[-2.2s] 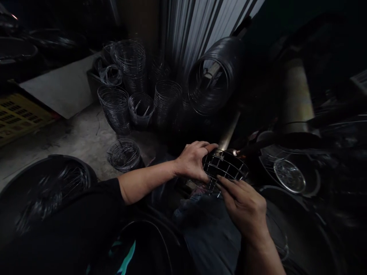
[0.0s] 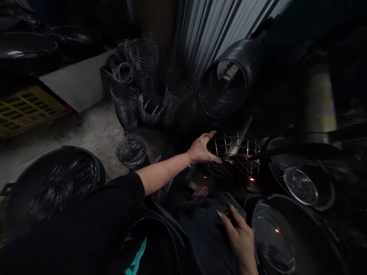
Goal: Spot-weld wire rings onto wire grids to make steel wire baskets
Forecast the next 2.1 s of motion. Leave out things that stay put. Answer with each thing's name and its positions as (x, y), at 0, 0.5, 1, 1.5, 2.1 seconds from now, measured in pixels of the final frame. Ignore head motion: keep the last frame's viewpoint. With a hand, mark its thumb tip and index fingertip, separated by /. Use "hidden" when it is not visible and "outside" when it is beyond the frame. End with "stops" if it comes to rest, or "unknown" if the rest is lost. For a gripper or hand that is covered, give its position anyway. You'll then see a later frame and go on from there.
round steel wire basket: (233, 155) (232, 156) (234, 157) (231, 163) (234, 163)
left hand: (222, 164)/(214, 131) (224, 136)/(226, 127) (229, 133)/(234, 128) (232, 140)/(236, 140) (233, 140)/(238, 137)

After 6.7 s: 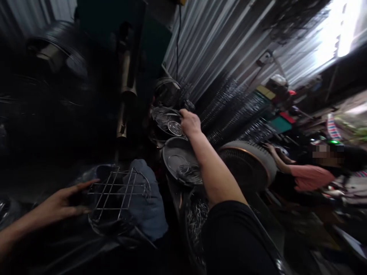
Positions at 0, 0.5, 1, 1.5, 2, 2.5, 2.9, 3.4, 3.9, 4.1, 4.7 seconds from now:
round steel wire grid basket: (117, 202) (111, 201) (121, 199) (126, 194) (126, 195) (119, 204) (118, 205) (117, 208) (115, 211) (114, 212) (109, 218)
steel wire ring: hidden (196, 184) (154, 201) (101, 223) (103, 222) (99, 236) (98, 238) (97, 240) (99, 237) (99, 237) (96, 240)
right hand: (181, 118)/(178, 114) (198, 171)/(198, 168) unknown

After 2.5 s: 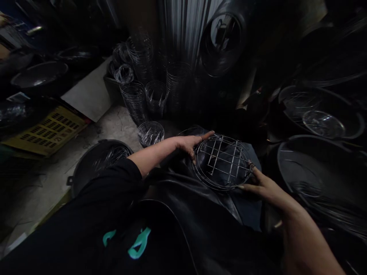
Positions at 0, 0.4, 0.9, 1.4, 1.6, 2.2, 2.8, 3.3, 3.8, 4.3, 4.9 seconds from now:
steel wire ring: hidden hidden hidden hidden hidden hidden (224, 119) (229, 171) (231, 154) (227, 157) (221, 159)
left hand: (194, 162)/(213, 131) (199, 145)/(209, 129) (210, 140)/(220, 126) (208, 141)/(220, 125) (208, 141)/(220, 126) (198, 157)/(219, 131) (195, 101)/(195, 82) (218, 134)/(219, 121) (214, 137)/(221, 119) (214, 139)/(218, 127) (218, 144)/(218, 136)
right hand: (239, 183)/(241, 162) (248, 177)/(249, 163) (252, 176)/(255, 163) (250, 173)/(254, 161) (250, 173)/(254, 161) (242, 179)/(251, 167) (252, 159)/(249, 144) (262, 161)/(255, 149) (256, 153)/(253, 147) (244, 160)/(253, 152) (241, 170)/(254, 154)

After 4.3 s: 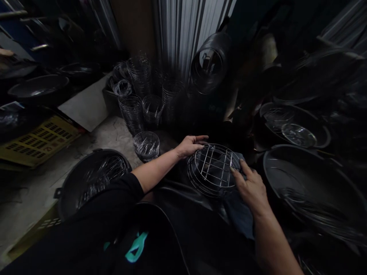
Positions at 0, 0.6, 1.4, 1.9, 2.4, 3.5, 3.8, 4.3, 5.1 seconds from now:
round steel wire grid basket: (216, 167) (212, 166) (237, 148) (223, 162) (221, 161) (215, 161) (217, 162) (211, 162) (221, 140)
left hand: (205, 148)/(209, 137) (209, 153)/(209, 145) (228, 145)/(233, 125) (218, 158)/(220, 141) (218, 159)/(216, 141) (208, 155)/(214, 140) (206, 155)/(215, 141) (204, 158)/(206, 144) (212, 149)/(216, 127)
right hand: (232, 167)/(240, 160) (229, 176)/(240, 161) (267, 180)/(269, 172) (301, 247)/(305, 253) (301, 241)/(301, 245) (288, 240)/(286, 242) (285, 236)/(284, 235) (292, 244)/(288, 244) (256, 166)/(259, 157)

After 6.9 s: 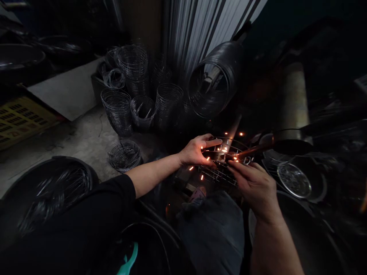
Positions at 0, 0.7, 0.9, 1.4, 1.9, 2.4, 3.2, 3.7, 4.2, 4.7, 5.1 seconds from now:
round steel wire grid basket: (226, 160) (224, 156) (215, 166) (209, 183) (219, 176) (224, 167) (226, 162) (227, 155) (217, 165) (216, 183) (225, 177)
left hand: (216, 170)/(222, 142) (206, 169)/(198, 139) (197, 174)/(197, 142) (197, 192)/(200, 153) (206, 185)/(208, 149) (209, 176)/(212, 142) (214, 167)/(215, 135) (217, 161)/(213, 128) (201, 171)/(200, 141) (204, 194)/(209, 158) (213, 186)/(216, 151)
right hand: (233, 168)/(229, 162) (217, 215)/(219, 196) (210, 227)/(207, 210) (210, 201)/(207, 191) (220, 191)/(217, 184) (228, 181)/(221, 176) (237, 168)/(234, 160) (233, 186)/(234, 178) (211, 215)/(207, 203) (212, 198)/(208, 186) (223, 192)/(218, 182)

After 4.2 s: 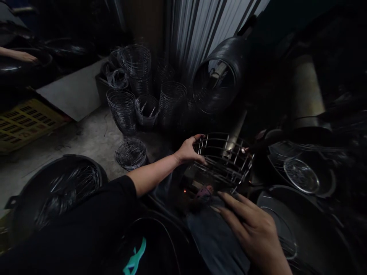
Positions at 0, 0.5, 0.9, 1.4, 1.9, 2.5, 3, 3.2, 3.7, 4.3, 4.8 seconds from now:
round steel wire grid basket: (224, 160) (224, 176) (234, 170) (237, 164) (237, 159) (234, 150) (223, 162) (220, 175) (228, 171) (235, 161) (233, 155)
left hand: (209, 165)/(206, 137) (212, 187)/(217, 152) (222, 179)/(224, 145) (224, 171)/(226, 139) (225, 165)/(227, 135) (231, 156)/(225, 123) (207, 168)/(206, 139) (205, 183)/(213, 148) (217, 180)/(221, 147) (224, 167)/(228, 137) (227, 160)/(229, 132)
right hand: (222, 206)/(217, 195) (221, 191)/(216, 180) (231, 185)/(226, 175) (236, 175)/(231, 169) (238, 165)/(233, 160) (252, 174)/(255, 167) (225, 204)/(227, 185) (217, 191)/(211, 186) (229, 185)/(222, 178) (238, 168)/(232, 163) (241, 159)/(238, 154)

